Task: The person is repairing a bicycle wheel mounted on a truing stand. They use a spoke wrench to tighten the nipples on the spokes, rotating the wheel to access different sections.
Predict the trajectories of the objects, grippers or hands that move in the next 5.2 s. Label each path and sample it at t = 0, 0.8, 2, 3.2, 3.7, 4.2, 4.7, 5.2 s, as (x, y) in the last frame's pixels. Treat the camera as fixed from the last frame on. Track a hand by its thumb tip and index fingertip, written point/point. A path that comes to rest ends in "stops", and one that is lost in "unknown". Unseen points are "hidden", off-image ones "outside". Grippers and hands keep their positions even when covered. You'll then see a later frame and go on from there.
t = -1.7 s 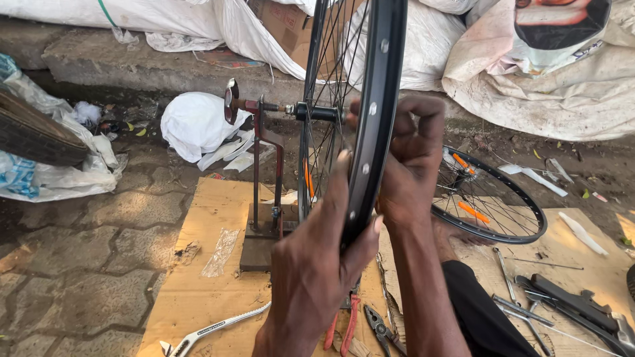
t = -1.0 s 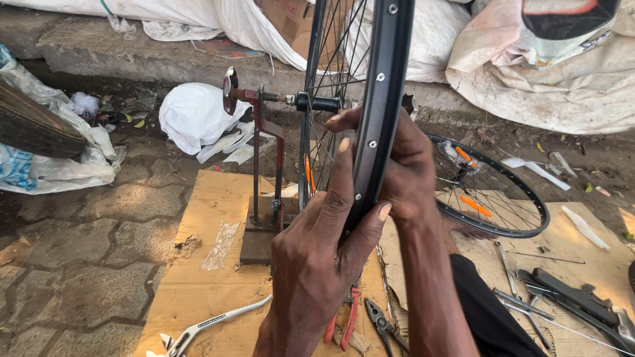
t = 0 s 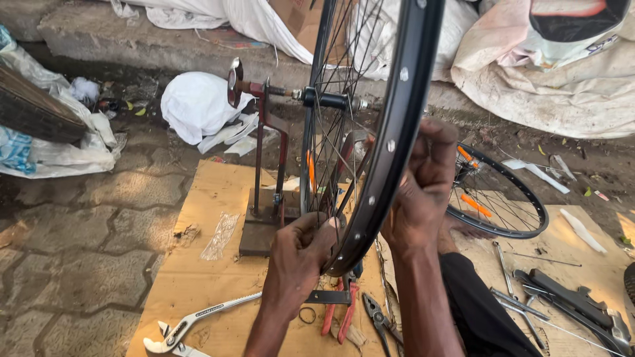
round silver spoke wrench: (360, 130) (365, 124) (366, 134) (372, 127) (371, 129) (371, 137) (368, 122) (367, 119)
left hand: (335, 222)/(337, 225) (344, 209)/(356, 222) (344, 217)/(355, 230) (342, 221)/(352, 234) (342, 217)/(350, 237) (341, 219)/(352, 235) (332, 208)/(339, 223) (340, 211)/(325, 197)
right hand: (391, 166)/(410, 140) (394, 117)/(374, 108) (358, 136)/(361, 108) (379, 146)/(392, 98) (387, 138)/(392, 104) (407, 159)/(393, 112) (335, 131)/(343, 111) (379, 111)/(379, 103)

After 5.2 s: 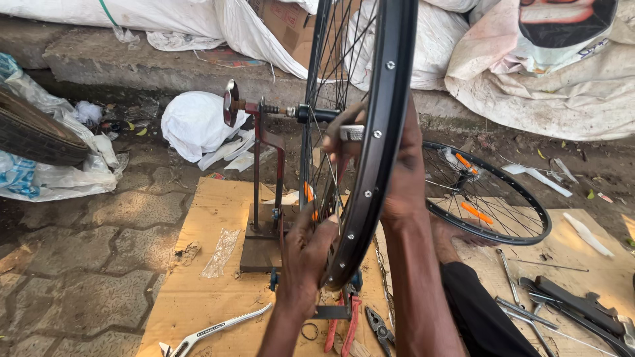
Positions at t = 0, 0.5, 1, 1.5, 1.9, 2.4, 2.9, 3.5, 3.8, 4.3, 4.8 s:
black spoked bicycle wheel: (357, 124) (355, 124) (358, 124) (356, 128) (362, 124) (356, 117) (351, 120) (349, 115) (349, 118) (342, 121) (346, 125)
round silver spoke wrench: (351, 133) hidden hidden hidden hidden (357, 109) (347, 150) (343, 135) (344, 141) (339, 166) (342, 161)
left hand: (333, 223)/(319, 209) (332, 207)/(342, 216) (339, 205)/(344, 222) (340, 205)/(349, 218) (342, 208)/(349, 224) (340, 201)/(345, 214) (336, 191)/(349, 207) (335, 187)/(346, 208) (335, 189)/(346, 205) (324, 220)/(305, 219) (327, 209)/(336, 236)
right hand: (363, 125)/(362, 117) (369, 127)/(389, 103) (371, 133)/(376, 113) (378, 145)/(401, 119) (347, 151)/(348, 123) (392, 114)/(377, 109) (369, 135)/(342, 130) (321, 138)/(362, 148) (348, 156)/(372, 152) (344, 191)/(347, 163) (356, 164)/(373, 156)

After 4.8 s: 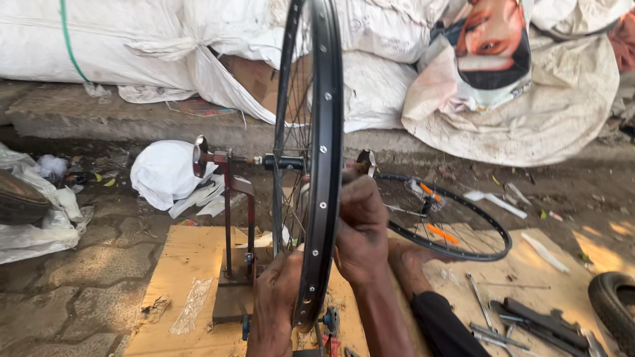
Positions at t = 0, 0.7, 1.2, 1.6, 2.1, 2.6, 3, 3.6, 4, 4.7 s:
left hand: (295, 247)/(307, 272) (293, 244)/(307, 271) (294, 249)/(309, 269) (289, 247)/(307, 266) (296, 238)/(311, 258) (298, 242)/(312, 265) (295, 242)/(311, 262) (294, 235)/(311, 261) (295, 235)/(312, 251) (284, 234)/(311, 259)
right hand: (312, 206)/(327, 197) (300, 224)/(292, 189) (326, 204)/(324, 197) (294, 222)/(328, 231) (330, 172)/(302, 174) (303, 185)/(342, 206) (305, 203)/(330, 212) (324, 193)/(301, 180) (297, 225)/(304, 191) (306, 212)/(321, 208)

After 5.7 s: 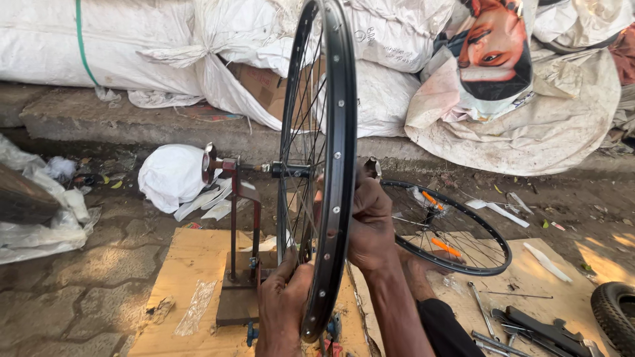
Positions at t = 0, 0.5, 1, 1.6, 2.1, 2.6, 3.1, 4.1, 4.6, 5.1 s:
black spoked bicycle wheel: (316, 171) (325, 139) (315, 195) (310, 228) (310, 228) (310, 228) (323, 284) (316, 224) (311, 223) (328, 230)
round silver spoke wrench: hidden (399, 179) (329, 345) outside outside outside outside outside outside (373, 308)
left hand: (307, 261)/(312, 265) (287, 180)/(274, 147) (342, 188)/(331, 192) (234, 339)/(235, 311) (204, 305)/(230, 333) (193, 313)/(225, 334) (333, 225)/(344, 200) (317, 307)/(286, 292) (321, 279)/(290, 285) (332, 228)/(306, 183)
right hand: (324, 217)/(341, 216) (416, 193)/(402, 202) outside/(326, 341) outside outside outside outside outside outside (375, 311)/(363, 317)

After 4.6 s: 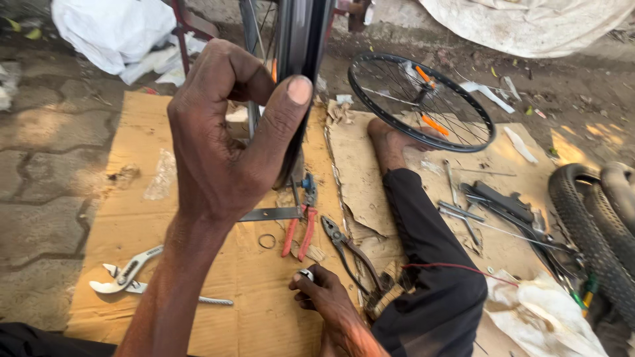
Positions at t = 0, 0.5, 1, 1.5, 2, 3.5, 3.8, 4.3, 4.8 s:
black spoked bicycle wheel: (290, 55) (308, 71) (311, 57) (315, 56) (307, 51) (315, 52) stops
round silver spoke wrench: (306, 275) (348, 180) (352, 172) (354, 173) (349, 172) (349, 188) (359, 176) (350, 178) (347, 185)
left hand: (298, 92)/(263, 109) (314, 43)/outside outside outside outside (281, 132)/(268, 125) (309, 134)/(284, 131) (296, 108)/(283, 108) (290, 70)/(277, 69)
right hand: (295, 276)/(295, 281) (349, 182)/(337, 188) (350, 177)/(337, 184) (347, 175)/(339, 183) (352, 175)/(335, 189) (345, 188)/(333, 192) (352, 181)/(342, 181) (352, 181)/(335, 190) (345, 187)/(332, 196)

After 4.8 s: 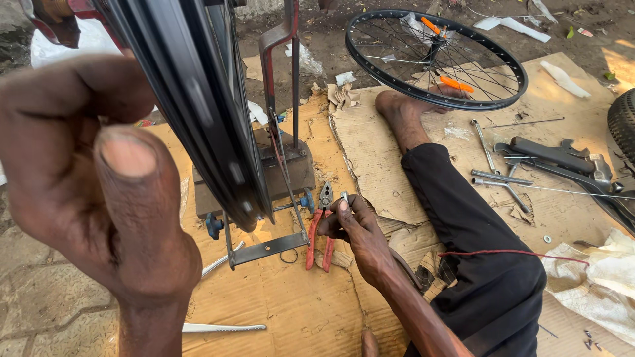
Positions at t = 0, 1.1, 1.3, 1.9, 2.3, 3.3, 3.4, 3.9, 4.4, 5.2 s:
black spoked bicycle wheel: (203, 99) (183, 108) (184, 108) (186, 93) (211, 99) (175, 75) (184, 80) (191, 86) (204, 76) outside
round silver spoke wrench: (344, 198) (342, 201) (341, 200) (340, 198) (337, 178) (286, 204) (288, 204) (286, 207) (278, 197) (97, 28)
left hand: (138, 145)/(145, 134) (263, 231)/(254, 233) (260, 231)/(253, 226) (254, 217)/(236, 203) (232, 208)/(226, 195) (244, 246)/(229, 229) (245, 247)/(227, 230) (244, 249)/(225, 233) (246, 249)/(225, 235) (207, 229)/(117, 171)
right hand: (341, 203)/(330, 214) (339, 204)/(331, 216) (339, 204)/(331, 214) (339, 203)/(329, 213) (330, 189)/(323, 189) (288, 228)/(304, 178) (287, 228)/(304, 177) (273, 235)/(276, 183) (260, 230)/(269, 176) outside

